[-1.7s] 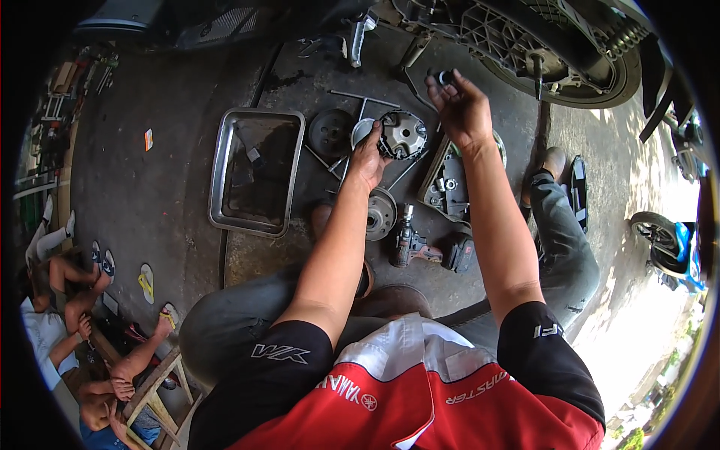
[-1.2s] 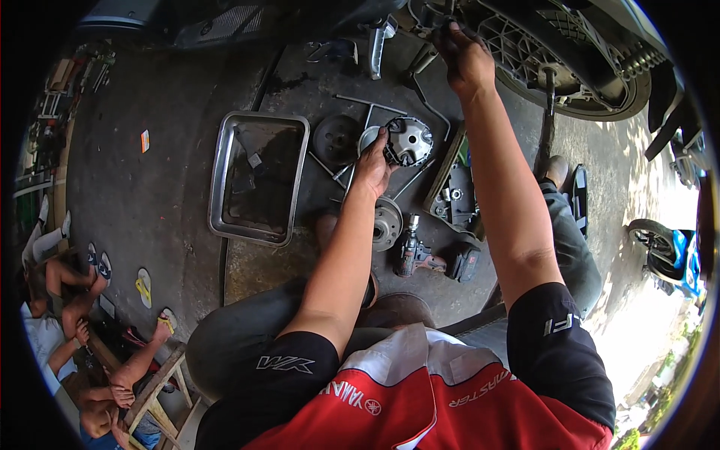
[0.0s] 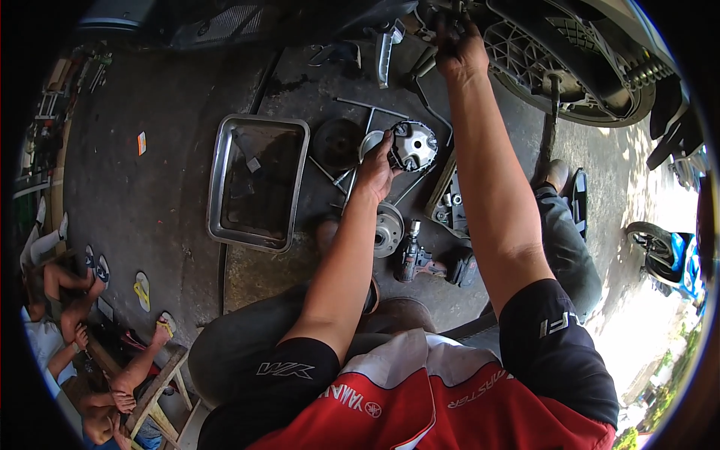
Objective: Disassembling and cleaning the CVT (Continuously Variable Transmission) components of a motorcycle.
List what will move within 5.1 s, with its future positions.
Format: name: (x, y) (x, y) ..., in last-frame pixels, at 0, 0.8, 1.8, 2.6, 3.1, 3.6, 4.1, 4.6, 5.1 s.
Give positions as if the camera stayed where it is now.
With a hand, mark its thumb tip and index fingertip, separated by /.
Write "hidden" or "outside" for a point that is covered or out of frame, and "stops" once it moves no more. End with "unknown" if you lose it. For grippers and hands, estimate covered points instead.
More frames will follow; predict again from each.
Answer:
finned silver variator pulley: (411, 146) (401, 141) (384, 144) (401, 141) (407, 132) (384, 123) (389, 130) (378, 165) (360, 160)
silver variator ramp plate: (415, 146) (406, 141) (415, 179) hidden hidden hidden hidden (409, 180) (409, 180)
dark roller weights: hidden hidden (384, 143) (401, 140) (413, 138) (416, 136) (392, 146) hidden hidden
left hand: (385, 132)/(395, 134) (377, 130)/(389, 129) (356, 130)/(370, 126) (390, 119)/(397, 115) (402, 120)/(390, 116) (342, 108)/(368, 94) (356, 115)/(377, 107) (361, 133)/(380, 138) (351, 125)/(353, 138)
right hand: (465, 18)/(454, 13) (430, 42)/(436, 36) (406, 184)/(432, 168) (437, 118)/(404, 107) (432, 124)/(407, 110) (435, 118)/(418, 115) (399, 153)/(400, 151) (482, 189)/(471, 186) (491, 192)/(482, 189)

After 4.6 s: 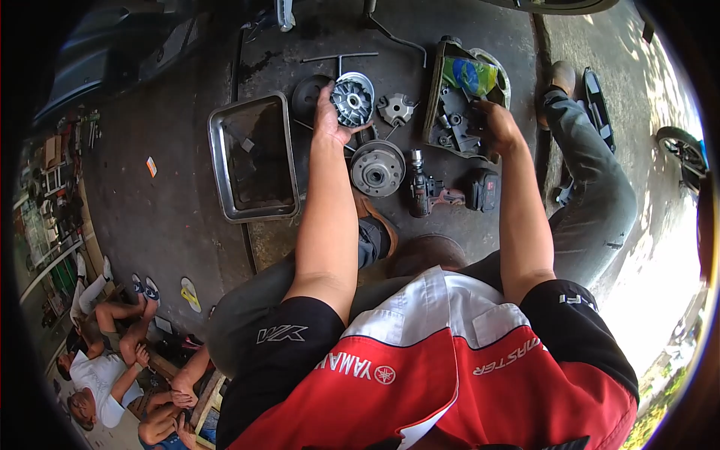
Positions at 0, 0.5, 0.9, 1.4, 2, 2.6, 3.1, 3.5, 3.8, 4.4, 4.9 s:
finned silver variator pulley: (351, 103) (335, 104) (314, 108) stops
green and blue plastic packet: (469, 75) (469, 75) (469, 75) (469, 75) (469, 75) (466, 69) (469, 84) (447, 66) (446, 62) (453, 60) (453, 60)
large dark hex socket: hidden hidden hidden hidden hidden hidden hidden hidden hidden (441, 154) (437, 239)
left hand: (330, 81)/(353, 80) (319, 77)/(330, 89) (223, 44)/(204, 33) unknown
right hand: (478, 102)/(467, 102) (489, 103)/(480, 102) (465, 116)/(460, 113) (463, 123)/(461, 118) (439, 170)/(443, 168) (470, 51)/(473, 44) (457, 63)/(459, 60) (459, 61)/(453, 54) (466, 76)/(471, 62) (448, 135)/(438, 153) (433, 229)/(434, 231)

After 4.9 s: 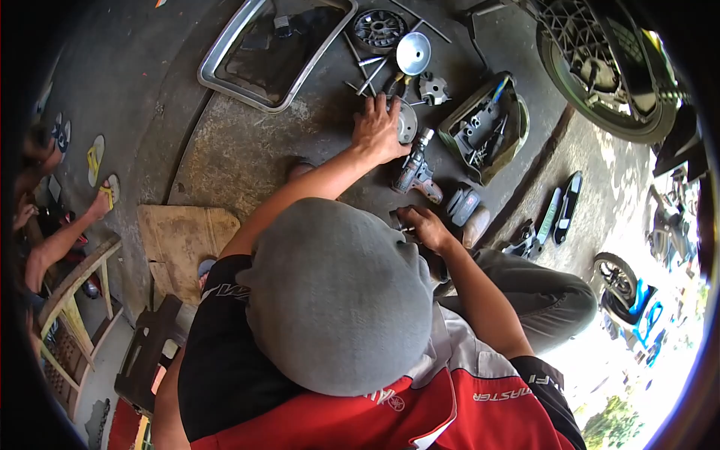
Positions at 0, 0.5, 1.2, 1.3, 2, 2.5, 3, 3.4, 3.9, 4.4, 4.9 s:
large dark hex socket: (403, 220) (393, 161) (352, 151) (352, 150) (352, 151) (343, 151) (349, 150) (349, 150) (351, 150) (356, 142) (356, 145)
round centrifugal clutch plate: (398, 121) (351, 143) (353, 144) (353, 143) (357, 144) (347, 145) (346, 149) (346, 149) (346, 149) (346, 149) hidden
cordless impact wrench: (425, 183) (425, 183) (413, 170) (420, 172) (420, 185) (420, 185) (422, 185) (417, 174) (405, 166) (391, 134) (394, 130)
small chrome socket: (426, 136) (426, 136) (426, 136) (426, 136) (443, 128) hidden hidden hidden hidden hidden hidden
left hand: (408, 145)/(395, 97) (355, 164)/(344, 110) (356, 165)/(345, 134) (358, 162)/(347, 134) (359, 163)/(347, 137) (353, 163)/(341, 136) (311, 167)/(288, 142) (273, 191)/(257, 181) (360, 218)/(346, 201) (204, 241)/(187, 229) (196, 155)/(170, 140)
right hand: (405, 209)/(397, 214) (380, 168)/(393, 156) (399, 163)/(410, 135) (426, 172)/(438, 152) (427, 126)/(446, 134) (445, 170)/(450, 157) (423, 197)/(424, 177) (407, 180)/(407, 176) (388, 171)/(392, 163) (395, 151)/(395, 146) (398, 145)/(390, 131)

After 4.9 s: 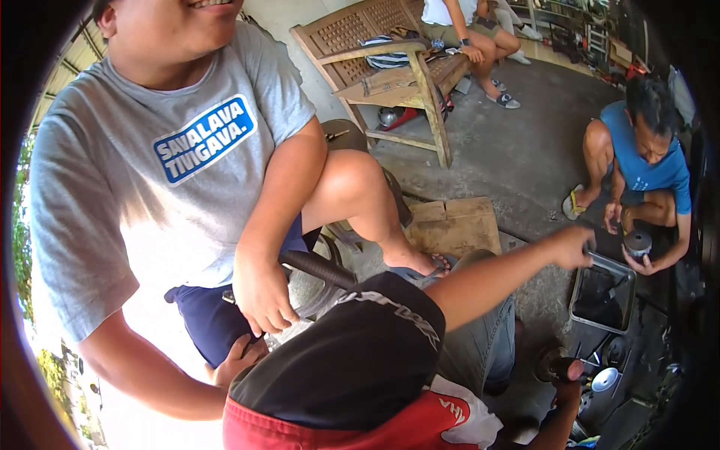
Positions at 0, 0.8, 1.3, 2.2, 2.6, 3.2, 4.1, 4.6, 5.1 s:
large dark hex socket: (552, 353) (552, 352) hidden hidden hidden hidden (550, 351) (530, 351) (519, 359)
cordless impact wrench: (566, 373) (572, 366) (566, 364) (565, 365) (565, 365) (561, 366) (537, 375) (529, 377) (541, 385)
left hand: (590, 267)/(591, 249) (568, 340)/(567, 338) (577, 343)/(564, 345) (575, 336)/(568, 339) (573, 336)/(566, 337) (574, 334)/(566, 338) (560, 332)/(553, 326) (546, 349)/(556, 331) (555, 368)/(555, 363)
right hand: (557, 380)/(563, 373) (562, 379)/(571, 380) (552, 379)/(558, 380) (549, 381)/(561, 381) (550, 381)/(559, 383) (550, 387)/(561, 377) (530, 397)/(548, 380) (515, 394)/(529, 375) (549, 375)/(551, 377)

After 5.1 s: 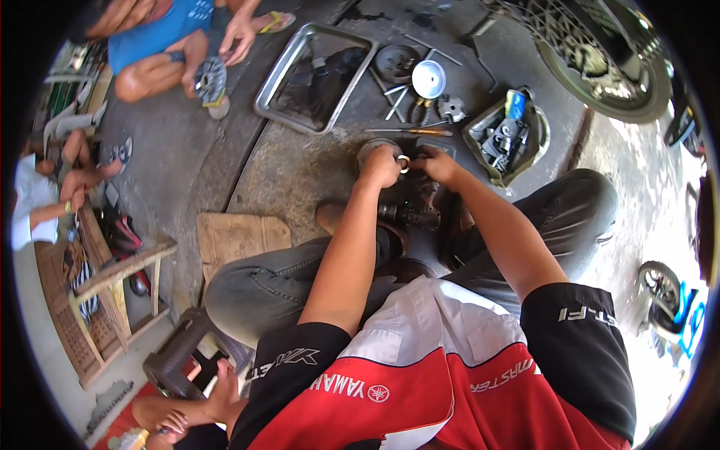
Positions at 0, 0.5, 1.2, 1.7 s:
round centrifugal clutch plate: (379, 153) (379, 153) (383, 97) (485, 158)
large thin clutch nut: (403, 164) (342, 131) (322, 149) (322, 149)
left hand: (405, 163)/(398, 159) (350, 125)/(356, 124) (329, 156)/(325, 150) (352, 162)/(335, 163)
right hand: (412, 169)/(417, 160) (451, 143)/(460, 132) (411, 137)/(380, 72) (490, 191)/(482, 128)

